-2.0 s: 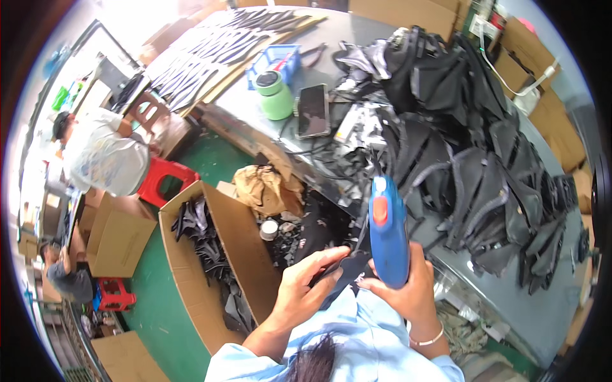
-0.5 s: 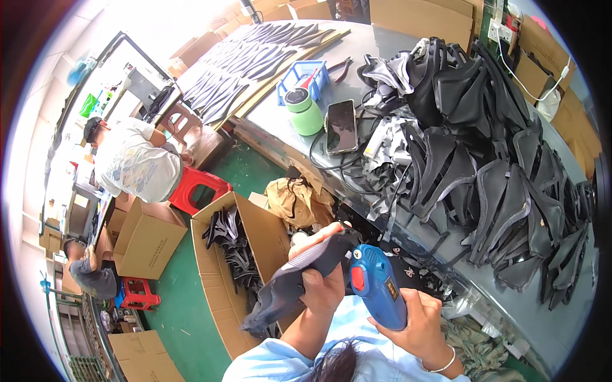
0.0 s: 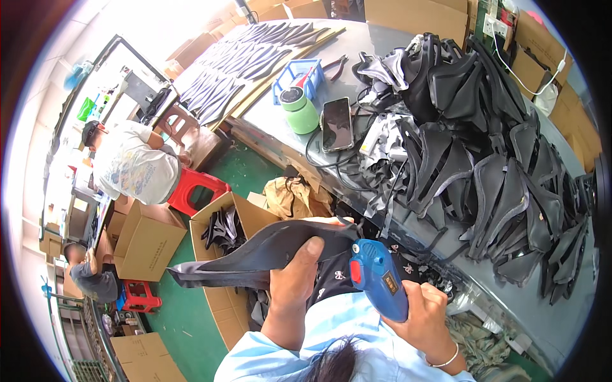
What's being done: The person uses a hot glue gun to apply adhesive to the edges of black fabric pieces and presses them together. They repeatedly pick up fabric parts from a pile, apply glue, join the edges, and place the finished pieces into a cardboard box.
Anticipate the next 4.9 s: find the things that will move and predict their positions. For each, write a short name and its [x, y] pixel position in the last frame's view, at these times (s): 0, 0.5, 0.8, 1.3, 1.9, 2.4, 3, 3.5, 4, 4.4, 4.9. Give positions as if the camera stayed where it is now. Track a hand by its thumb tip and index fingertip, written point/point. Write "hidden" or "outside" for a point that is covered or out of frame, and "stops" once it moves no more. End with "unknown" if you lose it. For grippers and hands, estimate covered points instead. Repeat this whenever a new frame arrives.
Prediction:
blue handheld tool with red button: [380, 279] [378, 280] [376, 282] [375, 285] [369, 296] [390, 266] [380, 279] [378, 282] [382, 287] [373, 290] [364, 290]
black V-shaped fabric piece: [263, 256] [264, 265] [265, 265] [258, 214] [306, 255] [315, 253] [292, 272] [293, 279] [265, 251] [263, 248] [282, 246]
left hand: [316, 243]/[328, 216] [316, 247]/[308, 221] [324, 246]/[322, 222] [333, 255]/[343, 238] [361, 256]/[366, 242] [367, 302]/[374, 277] [308, 240]/[302, 214] [330, 249]/[329, 226] [327, 256]/[335, 240] [335, 266]/[346, 250] [349, 267]/[357, 239]
right hand: [381, 312]/[401, 285] [379, 313]/[397, 287] [372, 315]/[394, 290] [379, 316]/[396, 293] [362, 337]/[384, 305] [379, 308]/[397, 278] [374, 315]/[398, 288] [377, 315]/[397, 290] [391, 311]/[402, 292] [386, 313]/[397, 298] [374, 316]/[386, 297]

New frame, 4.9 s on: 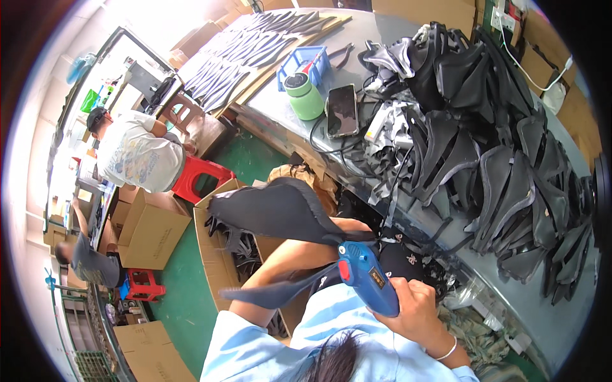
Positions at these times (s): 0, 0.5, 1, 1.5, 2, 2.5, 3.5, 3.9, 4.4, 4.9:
blue handheld tool with red button: [368, 278] [383, 265] [378, 268] [375, 266] [373, 272] [395, 255] [392, 263] [391, 265] [387, 270] [383, 270]
black V-shaped fabric piece: [287, 229] [314, 231] [314, 243] [308, 248] [317, 246] [353, 265] [306, 221] [293, 218] [282, 210] [283, 225]
left hand: [354, 253]/[363, 224] [298, 212]/[286, 187] [317, 226]/[298, 202] [325, 230]/[312, 206] [344, 240]/[351, 215] [362, 281]/[372, 262] [303, 247]/[311, 219] [305, 247]/[318, 220] [303, 234]/[316, 214] [283, 240]/[283, 235]
right hand: [377, 304]/[390, 285] [385, 298]/[401, 276] [371, 305]/[395, 279] [378, 296]/[396, 273] [378, 302]/[396, 278] [382, 292]/[407, 264] [379, 297]/[407, 273] [387, 299]/[409, 273] [391, 300]/[407, 276] [387, 301]/[401, 277]

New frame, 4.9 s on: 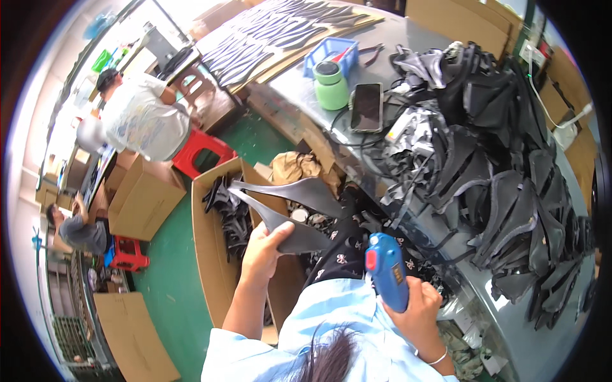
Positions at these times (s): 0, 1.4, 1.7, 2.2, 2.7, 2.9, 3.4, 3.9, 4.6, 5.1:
blue handheld tool with red button: [387, 271] [438, 271] [476, 251] [498, 208] [478, 210] [474, 219] [464, 228] stops
black V-shaped fabric piece: [458, 169] [464, 169] [442, 178] [418, 168] [416, 240] [417, 241] [405, 255] stops
left hand: [289, 227]/[289, 222] [457, 165]/[448, 152] [433, 177]/[433, 179] [401, 197]/[404, 183] [388, 225]/[409, 228] [393, 231]/[403, 218] outside outside [435, 381]/outside [407, 369]/outside
right hand: [386, 302]/[404, 279] [413, 293]/[442, 284] [446, 269]/[465, 263] [481, 210]/[485, 205] [453, 245]/[469, 228] [448, 254]/[466, 236] [442, 265]/[460, 245] [441, 264]/[458, 245] stops

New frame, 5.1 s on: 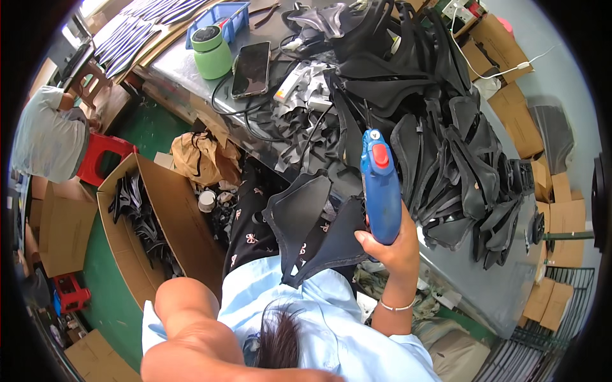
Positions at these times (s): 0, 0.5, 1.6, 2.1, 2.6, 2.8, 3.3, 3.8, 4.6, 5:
blue handheld tool with red button: [381, 187] [377, 187] [378, 189] [380, 189] [379, 187] [372, 191] [303, 236] [292, 248] [361, 176] [381, 173]
black V-shaped fabric piece: [316, 229] [315, 226] [318, 227] [317, 229] [320, 226] [313, 244] [255, 189] [253, 187] [309, 247] [284, 244]
left hand: outside outside outside outside [295, 235]/[263, 172] [291, 227]/[293, 204] [233, 207]/[221, 173] [245, 229]/[219, 196] [283, 240]/[288, 220] [323, 266]/[331, 246]
right hand: [360, 234]/[376, 209] [357, 234]/[372, 207] [358, 234]/[373, 208] [358, 235]/[374, 208] [358, 234]/[373, 207] [358, 236]/[371, 204] [302, 272]/[326, 243] [290, 286]/[312, 256] [332, 236]/[359, 200] [338, 230]/[364, 202]

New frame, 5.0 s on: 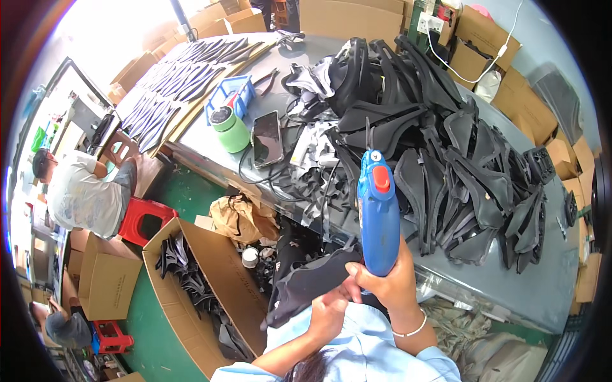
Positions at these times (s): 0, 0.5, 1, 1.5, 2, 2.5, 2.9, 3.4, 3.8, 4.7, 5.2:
blue handheld tool with red button: [380, 214] [332, 281] [326, 287] [331, 280] [331, 281] [324, 285] [326, 285] [319, 295] [322, 300] [331, 280] [331, 286]
black V-shaped fabric piece: [311, 282] [240, 281] [244, 288] [214, 270] [210, 279] [212, 288] [194, 244] [244, 253] [263, 270] [244, 291] [243, 298]
left hand: [344, 296]/[353, 281] [241, 279]/[243, 234] [252, 287]/[243, 241] [255, 257]/[261, 229] [247, 261]/[244, 231] [266, 257]/[260, 237] [278, 261]/[282, 242] [302, 259]/[302, 241] [317, 269]/[315, 254] [257, 251]/[254, 232] [277, 260]/[270, 240]
right hand: [350, 265]/[371, 240] [327, 319]/[350, 286] [323, 326]/[345, 292] [338, 312]/[352, 282] [338, 313]/[349, 283] [328, 318]/[343, 288] [336, 315]/[348, 287] [327, 328]/[338, 299] [328, 336]/[337, 304] [330, 320]/[349, 289] [337, 321]/[352, 291]

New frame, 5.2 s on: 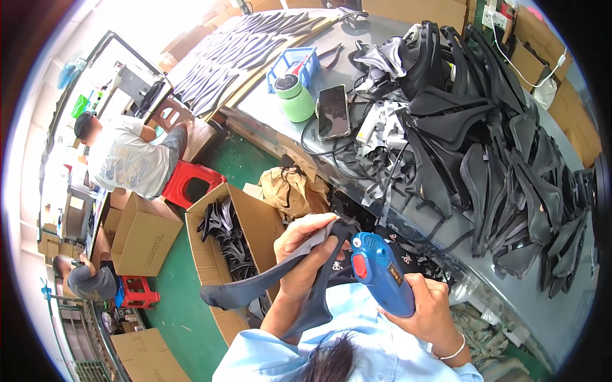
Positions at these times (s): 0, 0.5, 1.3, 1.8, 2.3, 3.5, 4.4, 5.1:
blue handheld tool with red button: [382, 274] [390, 275] [373, 285] [374, 274] [374, 273] [369, 277] [391, 236] [391, 234]
black V-shaped fabric piece: [292, 277] [261, 248] [262, 245] [286, 230] [310, 247] [316, 254] [329, 310] [326, 315]
left hand: [334, 240]/[330, 217] [331, 248]/[340, 231] [344, 260]/[358, 243] [314, 228]/[306, 180] [311, 234]/[289, 210] [339, 243]/[350, 220] [371, 315]/[386, 307] [371, 312]/[387, 304]
right hand: [380, 311]/[403, 282] [395, 304]/[410, 281] [387, 311]/[398, 291] [381, 303]/[396, 281] [372, 310]/[395, 283] [376, 306]/[394, 285] [388, 282]/[408, 246] [387, 281]/[400, 251]

